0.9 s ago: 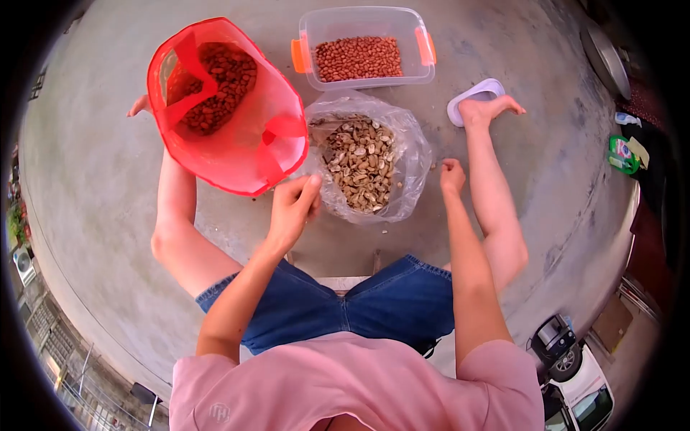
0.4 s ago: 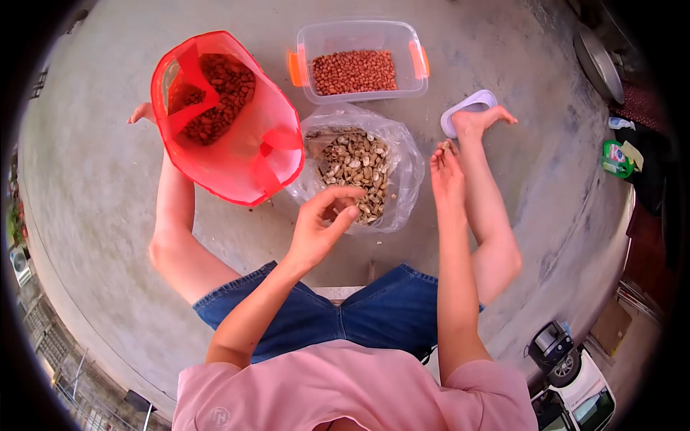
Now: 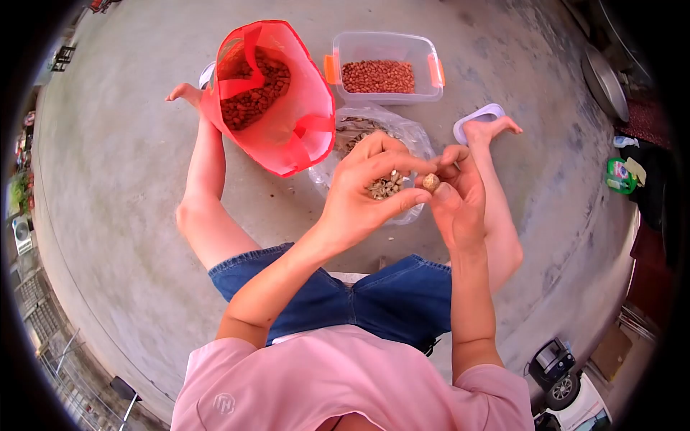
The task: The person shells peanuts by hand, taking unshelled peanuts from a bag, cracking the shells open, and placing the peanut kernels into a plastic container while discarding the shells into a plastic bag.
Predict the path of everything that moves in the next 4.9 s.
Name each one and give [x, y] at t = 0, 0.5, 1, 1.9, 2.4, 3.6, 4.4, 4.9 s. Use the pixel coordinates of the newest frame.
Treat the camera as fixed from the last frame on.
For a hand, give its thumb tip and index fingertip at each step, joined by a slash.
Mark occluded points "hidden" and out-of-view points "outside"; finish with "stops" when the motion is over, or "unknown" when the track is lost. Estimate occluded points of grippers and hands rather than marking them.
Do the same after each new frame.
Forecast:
tan peanut in its shell: [430, 182] [423, 232] [410, 224] [409, 215] hidden [414, 251] stops
left hand: [424, 196]/[428, 166] [421, 251]/[434, 217] [411, 228]/[418, 221] [410, 225]/[417, 225] [384, 207]/[383, 201] [414, 249]/[390, 256] [409, 257]/[416, 227] [414, 256]/[424, 228]
right hand: [439, 190]/[443, 159] [438, 236]/[435, 201] [396, 236]/[401, 204] [419, 216]/[400, 204] [391, 178]/[377, 194] [400, 266]/[419, 234] [432, 262]/[419, 199] [437, 243]/[420, 192]

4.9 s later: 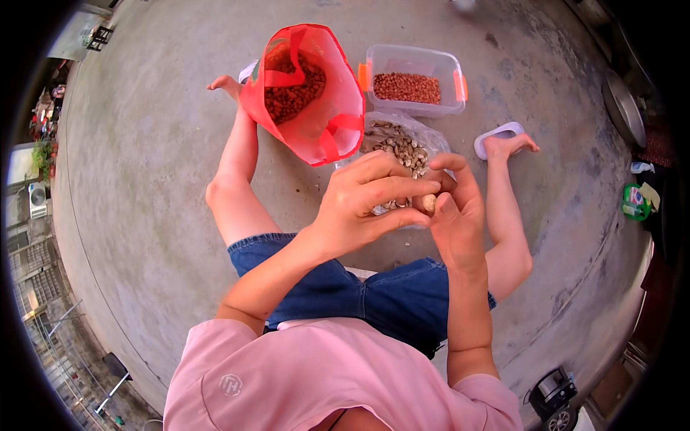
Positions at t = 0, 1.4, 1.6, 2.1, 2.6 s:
tan peanut in its shell: [429, 203] [451, 191] [435, 187] [436, 195] [435, 202]
left hand: [426, 218]/[435, 187] [417, 176]/[421, 162] [433, 192]/[430, 193] [435, 203]/[420, 205] [432, 201]/[421, 220]
right hand: [445, 199]/[432, 162] [454, 193]/[441, 185] [439, 188]/[434, 168] [439, 198]/[438, 212] [432, 201]/[442, 208]

